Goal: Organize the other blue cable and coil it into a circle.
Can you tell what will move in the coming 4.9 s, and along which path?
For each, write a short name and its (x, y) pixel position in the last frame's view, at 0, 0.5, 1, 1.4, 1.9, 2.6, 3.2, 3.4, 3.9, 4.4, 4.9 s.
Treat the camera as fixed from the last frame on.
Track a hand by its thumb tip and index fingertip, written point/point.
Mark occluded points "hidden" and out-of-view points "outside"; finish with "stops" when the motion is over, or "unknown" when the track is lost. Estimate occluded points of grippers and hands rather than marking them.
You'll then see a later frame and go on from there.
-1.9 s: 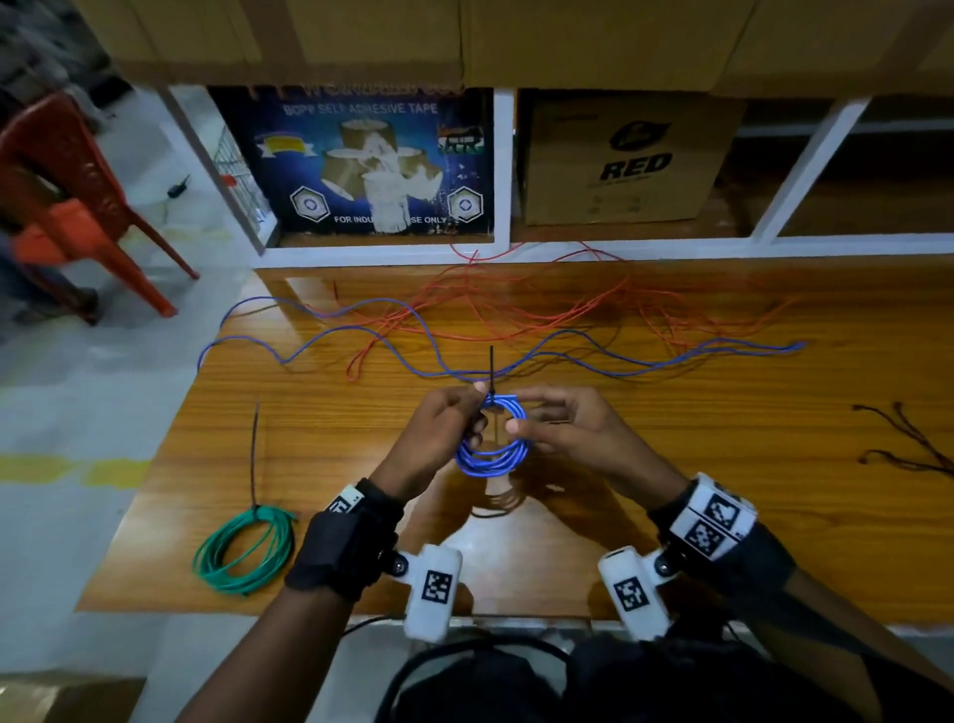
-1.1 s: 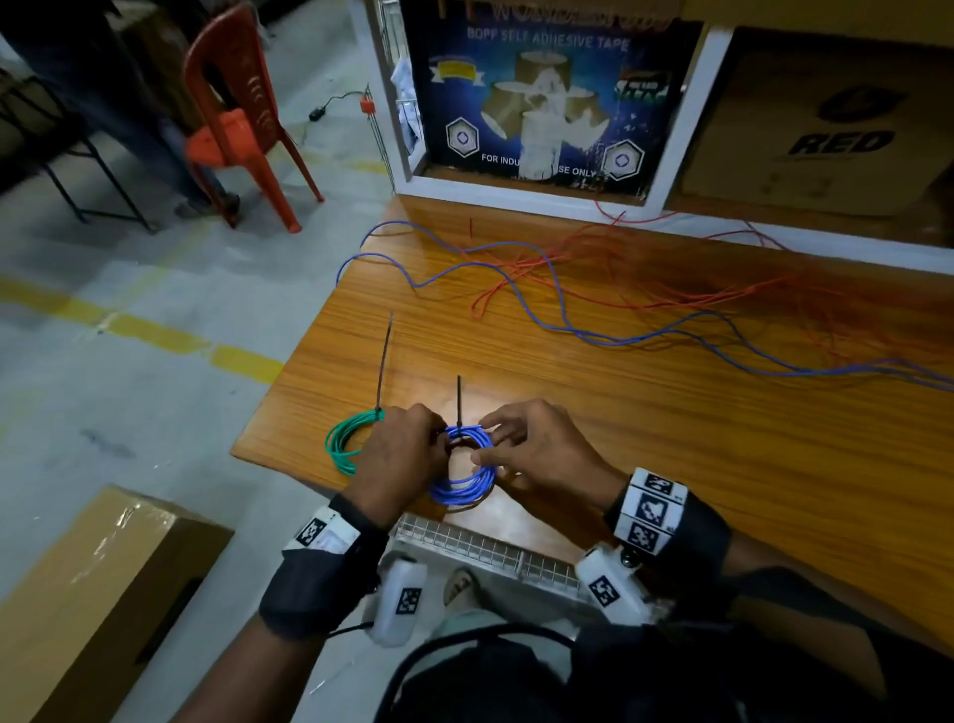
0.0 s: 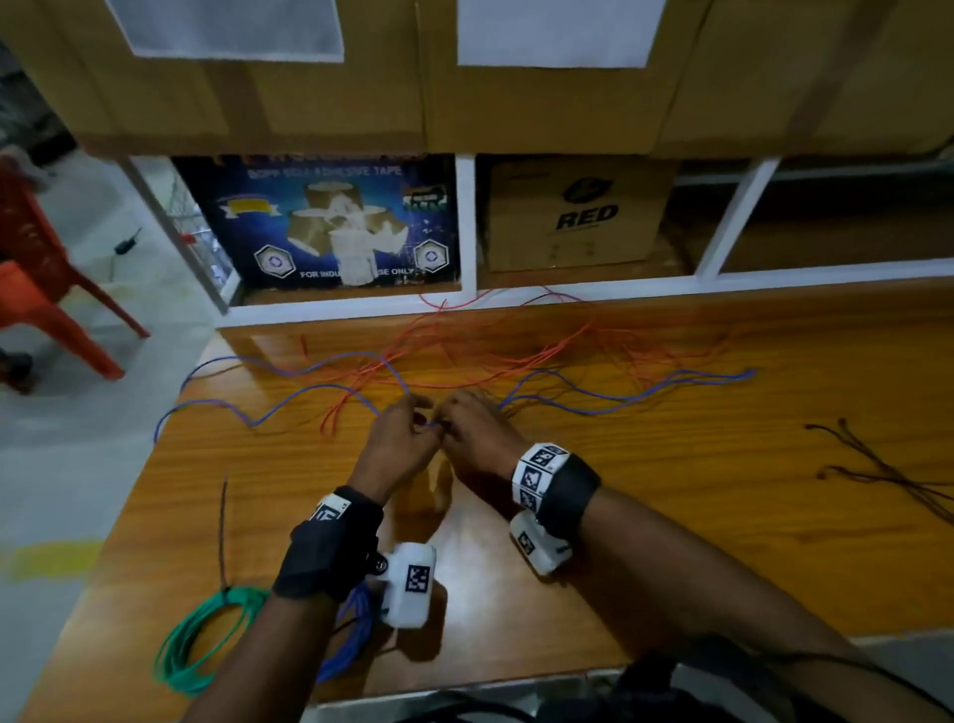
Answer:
long blue cable: (429, 420) (479, 405) (499, 407) (496, 382) (530, 400) (541, 393) (552, 377) (535, 389) (548, 366) (552, 371) (542, 355)
left hand: (439, 430)/(432, 408) (453, 439)/(447, 413) (475, 400)/(475, 403) (490, 395)/(477, 397) (514, 409)/(507, 447) (522, 389)/(521, 424) (530, 385)/(538, 417) (535, 380)/(539, 424) (523, 384)/(546, 412) (538, 381)/(562, 403) (478, 347)/(496, 340)
right hand: (442, 440)/(438, 426) (536, 406)/(506, 404) (572, 391)/(543, 366) (546, 349)/(552, 383) (567, 343)/(553, 352) (582, 341)/(564, 361) (579, 351)/(582, 385) (549, 381)/(547, 392) (582, 355)/(578, 377) (578, 367)/(565, 365) (598, 405)/(589, 377)

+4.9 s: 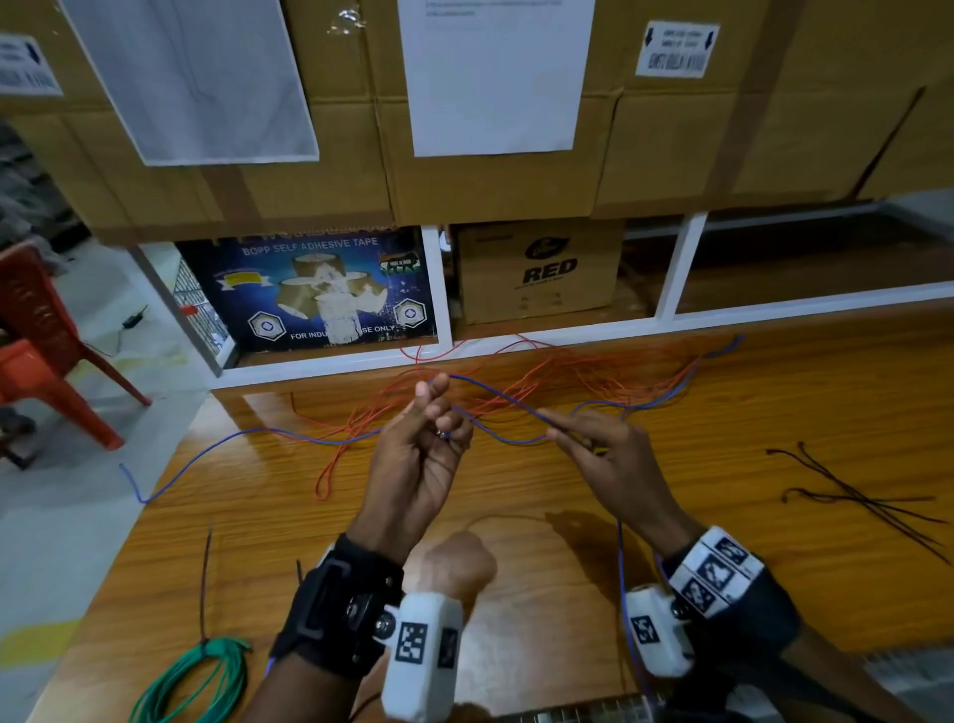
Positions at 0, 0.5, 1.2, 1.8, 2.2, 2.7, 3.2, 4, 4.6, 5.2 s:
long blue cable: (495, 394) (474, 440) (494, 400) (518, 459) (506, 442) (446, 406) (430, 401) (469, 420) (513, 420) (451, 401)
left hand: (431, 388)/(448, 381) (436, 391)/(444, 363) (501, 408)/(518, 381) (507, 454)/(484, 493) (500, 430)/(476, 473) (410, 393)/(386, 425) (389, 391)/(374, 426) (437, 400)/(450, 422) (493, 389)/(510, 419) (407, 379)/(417, 400)
right hand: (552, 437)/(541, 412) (517, 505)/(498, 483) (514, 441)/(504, 429) (543, 452)/(559, 448) (515, 474)/(506, 400) (620, 474)/(622, 428) (615, 422)/(608, 445) (596, 371)/(570, 411) (500, 358)/(500, 387) (564, 401)/(555, 386)

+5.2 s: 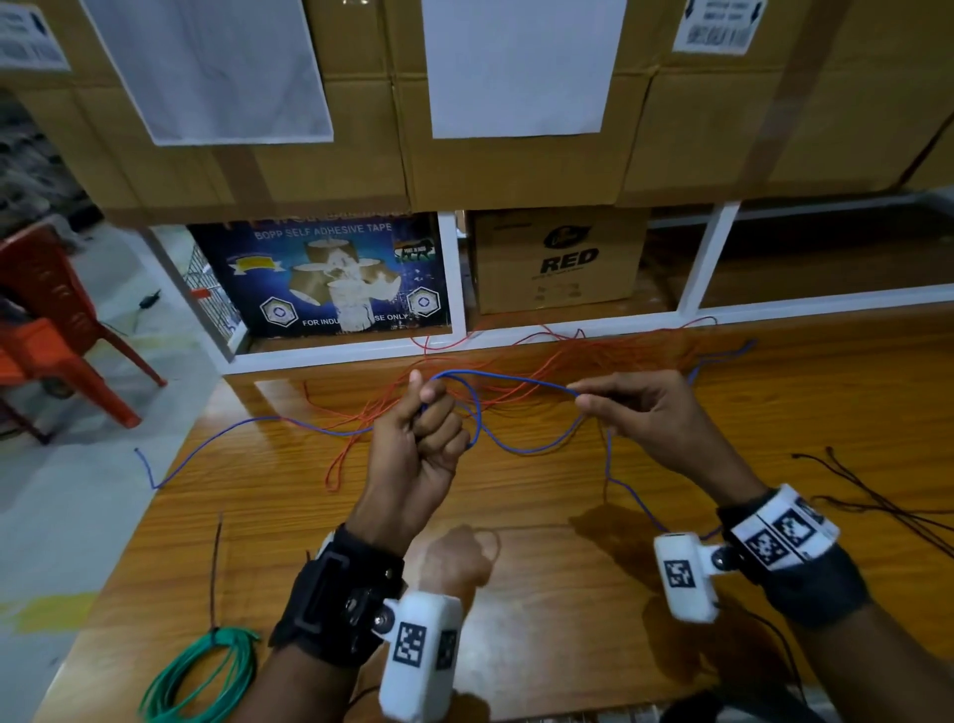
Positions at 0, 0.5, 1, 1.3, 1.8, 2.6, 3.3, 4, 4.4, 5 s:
long blue cable: (467, 400) (469, 406) (485, 406) (521, 438) (527, 463) (446, 405) (453, 401) (438, 397) (471, 409) (521, 451)
left hand: (421, 374)/(432, 399) (435, 379)/(453, 398) (484, 393)/(498, 427) (521, 423)/(511, 465) (505, 429)/(513, 467) (403, 385)/(415, 400) (415, 381)/(427, 390) (393, 374)/(411, 383) (463, 390)/(484, 413) (515, 425)/(513, 469)
right hand: (584, 402)/(575, 386) (536, 480)/(544, 483) (523, 462)/(501, 453) (522, 457)/(573, 412) (550, 388)/(621, 414) (565, 450)/(559, 454) (535, 388)/(523, 363) (532, 461)/(523, 451) (495, 468)/(487, 454) (535, 411)/(554, 409)

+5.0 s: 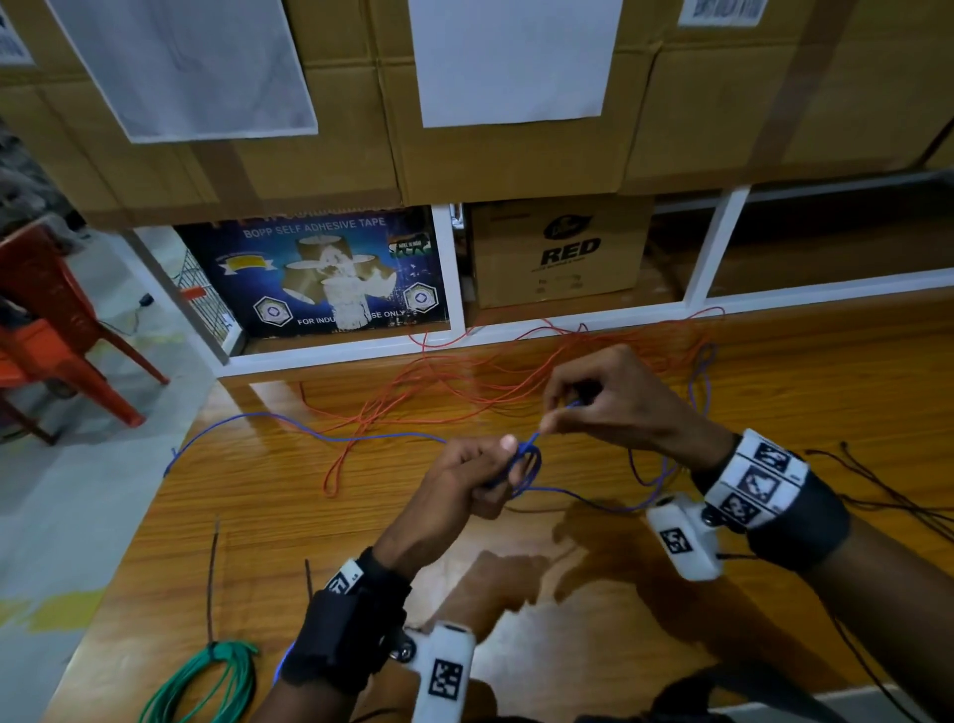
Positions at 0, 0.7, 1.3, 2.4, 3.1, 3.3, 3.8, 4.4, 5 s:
long blue cable: (522, 462) (443, 414) (463, 426) (525, 475) (532, 460) (525, 464) (431, 410) (488, 441) (455, 430)
left hand: (515, 434)/(514, 481) (405, 391)/(414, 404) (422, 394)/(444, 411) (510, 441)/(521, 495) (496, 424)/(508, 459) (498, 428)/(497, 464) (392, 383)/(394, 413) (455, 409)/(472, 433) (414, 402)/(421, 428)
right hand: (535, 421)/(556, 416) (561, 462)/(547, 434) (544, 499)/(535, 499) (528, 464)/(566, 418) (540, 456)/(546, 468) (540, 472)/(547, 475) (608, 460)/(600, 453) (546, 413)/(511, 381) (586, 386)/(575, 388)

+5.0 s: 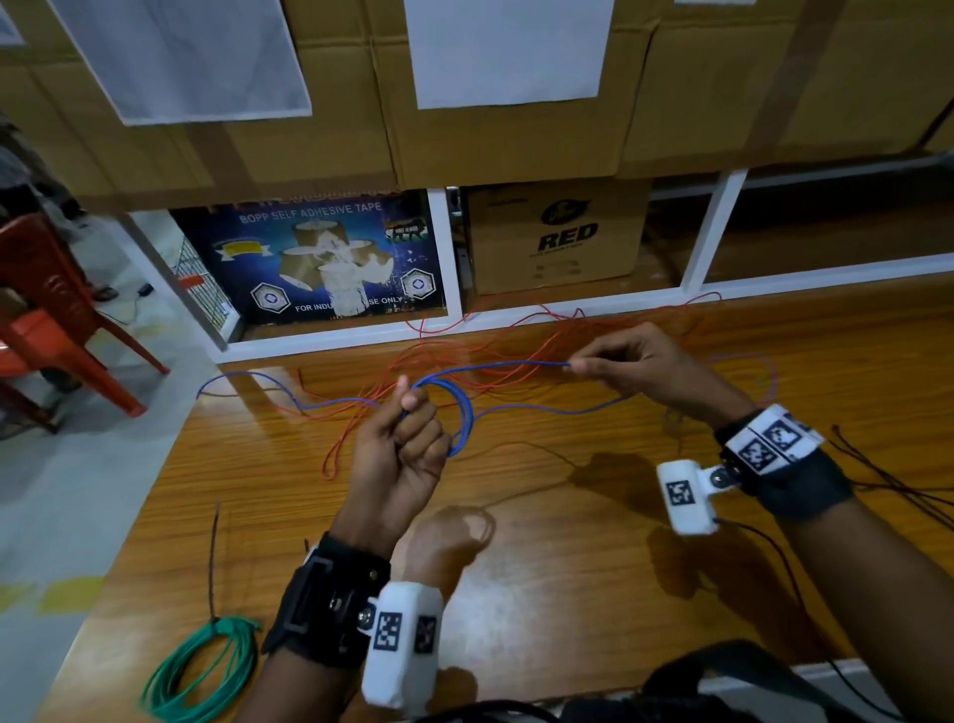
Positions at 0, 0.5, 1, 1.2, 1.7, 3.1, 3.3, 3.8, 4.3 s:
long blue cable: (450, 410) (425, 399) (457, 396) (474, 409) (499, 441) (423, 448) (451, 446) (442, 426) (509, 486)
left hand: (409, 382)/(416, 407) (376, 377)/(394, 389) (420, 371)/(444, 389) (460, 381)/(479, 402) (516, 435)/(502, 469) (403, 435)/(404, 461) (446, 438)/(443, 462) (452, 414)/(444, 444) (521, 501)/(481, 510)
right hand: (580, 367)/(569, 369) (576, 384)/(572, 381) (510, 457)/(528, 457) (492, 443)/(494, 444) (539, 443)/(527, 394) (643, 450)/(652, 479) (611, 440)/(601, 398) (544, 467)/(532, 455) (571, 377)/(562, 390)

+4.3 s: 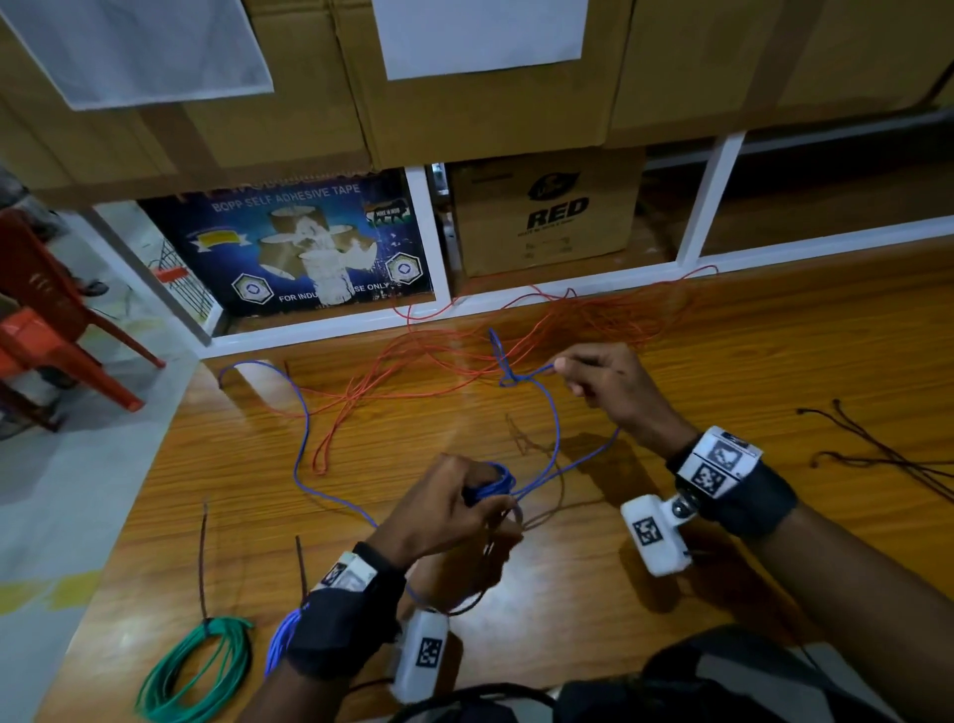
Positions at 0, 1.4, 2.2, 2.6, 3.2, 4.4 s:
long blue cable: (499, 477) (458, 446) (473, 478) (500, 462) (496, 449) (476, 448)
left hand: (512, 492)/(470, 503) (457, 429)/(478, 441) (445, 469)/(459, 479) (541, 467)/(508, 492) (509, 432)/(495, 465) (490, 456)/(457, 473)
right hand: (561, 362)/(551, 375) (512, 496)/(516, 501) (526, 434)/(519, 406) (555, 405)/(541, 378) (545, 416)/(545, 415) (569, 409)/(569, 414)

